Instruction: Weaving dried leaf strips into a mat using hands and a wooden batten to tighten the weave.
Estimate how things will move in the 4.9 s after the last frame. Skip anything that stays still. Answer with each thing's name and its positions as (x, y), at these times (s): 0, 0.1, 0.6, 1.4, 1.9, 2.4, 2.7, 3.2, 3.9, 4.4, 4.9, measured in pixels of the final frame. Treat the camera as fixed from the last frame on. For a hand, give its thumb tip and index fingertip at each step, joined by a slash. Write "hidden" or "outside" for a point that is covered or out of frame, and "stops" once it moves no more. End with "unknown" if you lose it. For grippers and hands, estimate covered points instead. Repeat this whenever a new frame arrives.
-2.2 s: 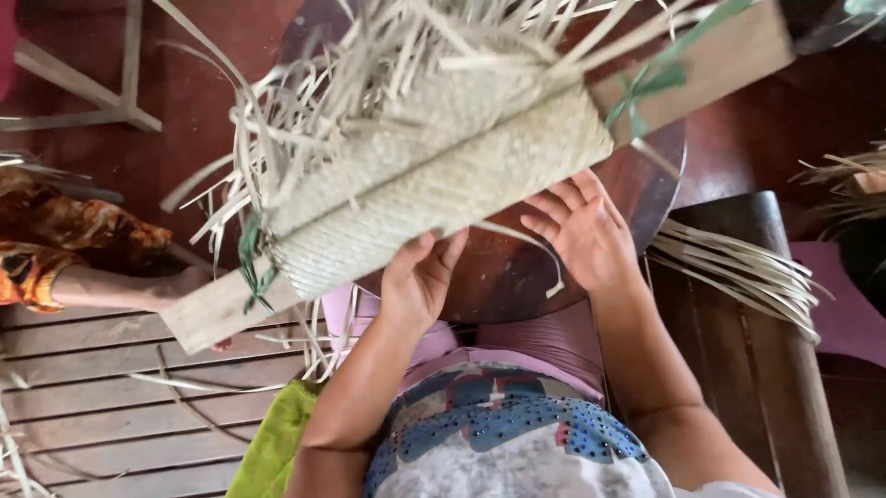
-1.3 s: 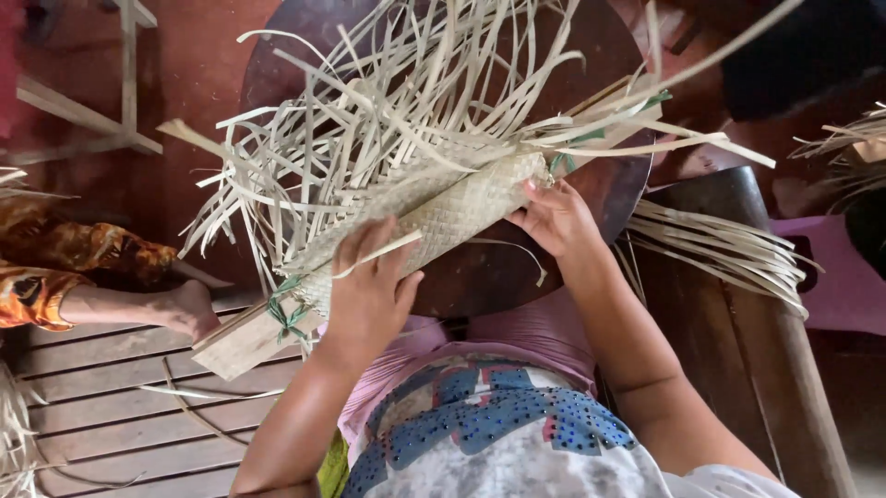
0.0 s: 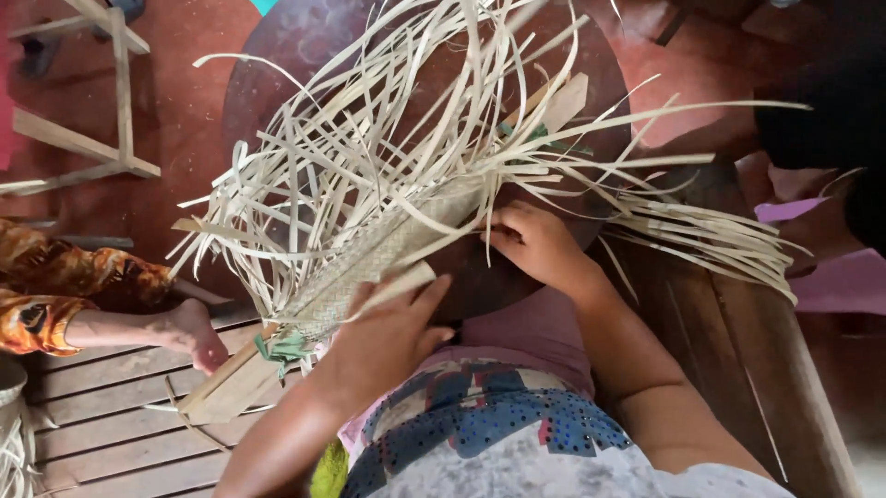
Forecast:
partly woven leaf mat tied to wooden battens: (395, 235) (392, 239) (415, 219) (404, 224) (406, 222) (408, 220) (407, 218) (401, 215) (398, 227) (402, 212) (395, 216)
left hand: (448, 340)/(449, 280) (462, 310)/(456, 244) (411, 153)/(434, 143) (427, 166)/(415, 152) (428, 153)/(424, 144) (430, 158)/(422, 137) (437, 161)/(433, 150) (443, 155)/(428, 157) (433, 153)/(426, 167) (424, 150)/(424, 151) (424, 152)/(417, 157)
right hand: (480, 236)/(482, 223) (463, 230)/(453, 205) (468, 113)/(461, 62) (460, 134)/(447, 124) (458, 144)/(458, 128) (455, 147)/(465, 137) (459, 136)/(461, 144) (454, 136)/(458, 139) (428, 180)/(442, 185) (527, 200)/(524, 202) (416, 262)/(404, 253)

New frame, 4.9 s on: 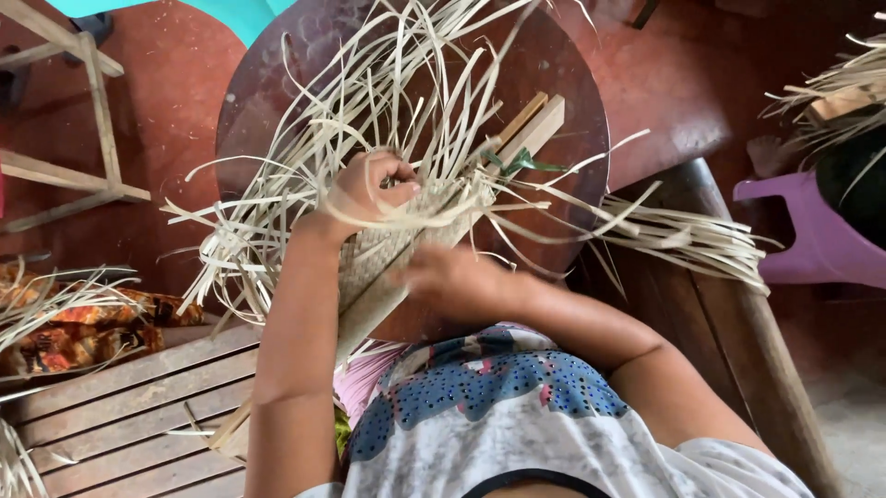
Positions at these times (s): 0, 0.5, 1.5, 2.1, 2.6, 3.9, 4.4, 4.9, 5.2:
left hand: (417, 188)/(411, 190) (422, 204)/(420, 189) (430, 192)/(424, 192) (435, 187)/(423, 190) (438, 180)/(421, 188) (435, 189)/(418, 191) (437, 183)/(427, 185) stops
right hand: (418, 291)/(406, 284) (468, 206)/(456, 164) (443, 189)/(459, 186) (489, 235)/(488, 230) (448, 174)/(452, 167) (448, 185)/(463, 169) (448, 171)/(455, 156) (441, 212)/(458, 210) (465, 279)/(466, 271)

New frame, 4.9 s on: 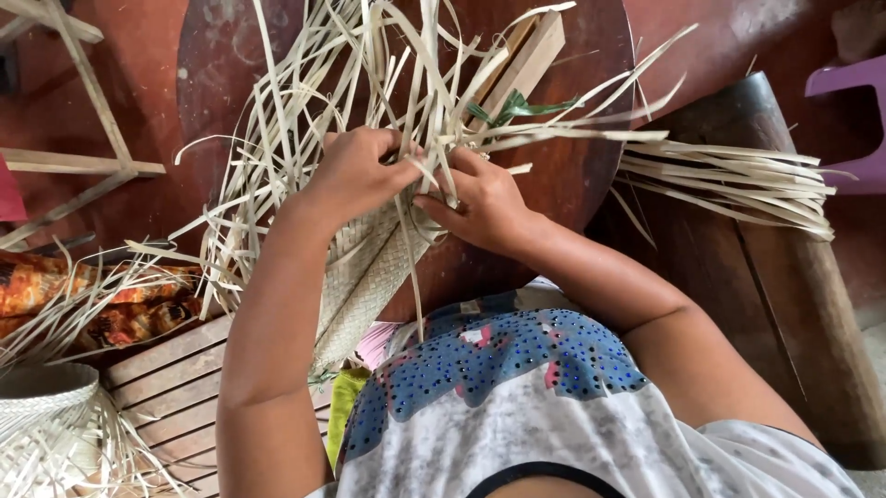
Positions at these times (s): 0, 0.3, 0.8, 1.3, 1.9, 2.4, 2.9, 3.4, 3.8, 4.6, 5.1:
partly woven leaf mat tied to wooden battens: (383, 238) (381, 240) (377, 240) (381, 244) (382, 240) (380, 245) (384, 239) (385, 247) (376, 253) (366, 264) (364, 255)
left hand: (414, 157)/(387, 179) (416, 154)/(381, 170) (414, 158)/(376, 169) (428, 155)/(386, 185) (423, 158)/(387, 178) (413, 162)/(390, 167) (430, 166)/(396, 158) (422, 166)/(403, 132) (432, 159)/(393, 67) (363, 151)/(372, 139) (367, 184)/(377, 183)
right hand: (419, 199)/(439, 193) (441, 294)/(442, 283) (703, 197)/(691, 199) (433, 168)/(421, 156) (462, 201)/(475, 210) (453, 188)/(468, 164) (457, 252)/(466, 254) (432, 159)/(434, 137) (419, 156)/(429, 162) (155, 325)/(197, 342) (400, 183)/(371, 169)

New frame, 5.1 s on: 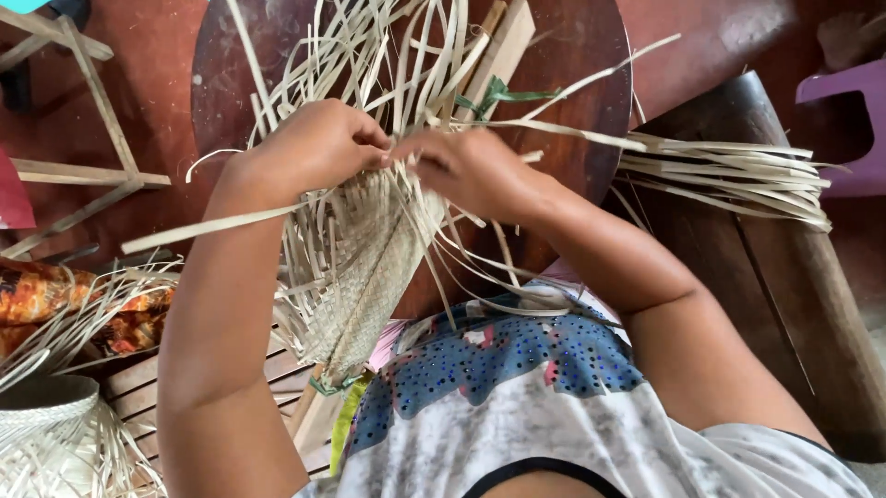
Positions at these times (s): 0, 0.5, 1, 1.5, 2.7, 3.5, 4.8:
partly woven leaf mat tied to wooden battens: (377, 242) (377, 234) (372, 224) (364, 238) (366, 242) (363, 249) (364, 256)
left hand: (379, 174)/(388, 173) (364, 170)/(365, 173) (352, 162)/(358, 168) (367, 160)/(375, 171) (368, 168)/(373, 164) (380, 169)/(377, 167) (370, 160)/(375, 168)
right hand: (413, 170)/(384, 157) (419, 120)/(417, 113) (419, 136)/(396, 94) (461, 172)/(461, 164) (431, 156)/(374, 122) (367, 143)/(364, 138) (387, 190)/(396, 186)

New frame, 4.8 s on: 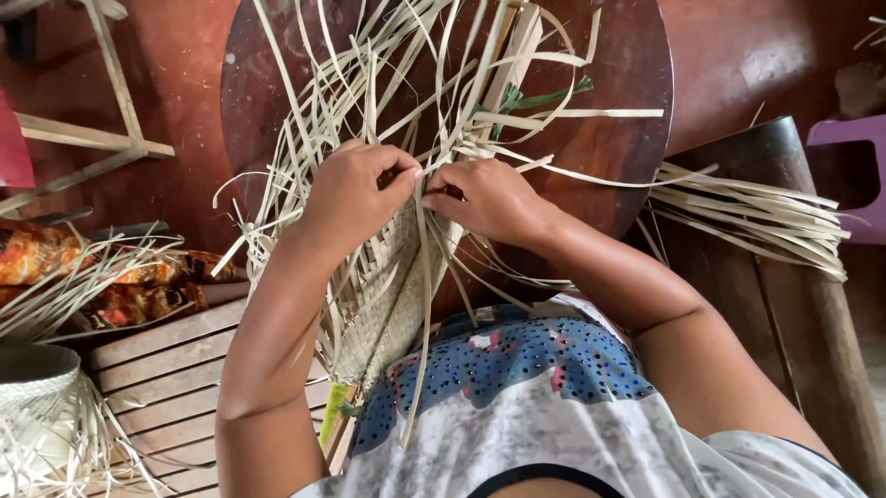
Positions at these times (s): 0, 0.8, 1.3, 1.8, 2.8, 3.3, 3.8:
left hand: (414, 168)/(417, 177) (412, 179)/(411, 175) (408, 168)/(405, 166) (411, 175)/(412, 176) (414, 167)/(408, 180) (414, 177)/(410, 178) (425, 182)/(409, 183)
right hand: (425, 200)/(432, 195) (427, 168)/(420, 152) (425, 166)/(427, 157) (426, 180)/(408, 180) (420, 210)/(436, 193) (438, 140)/(441, 142) outside

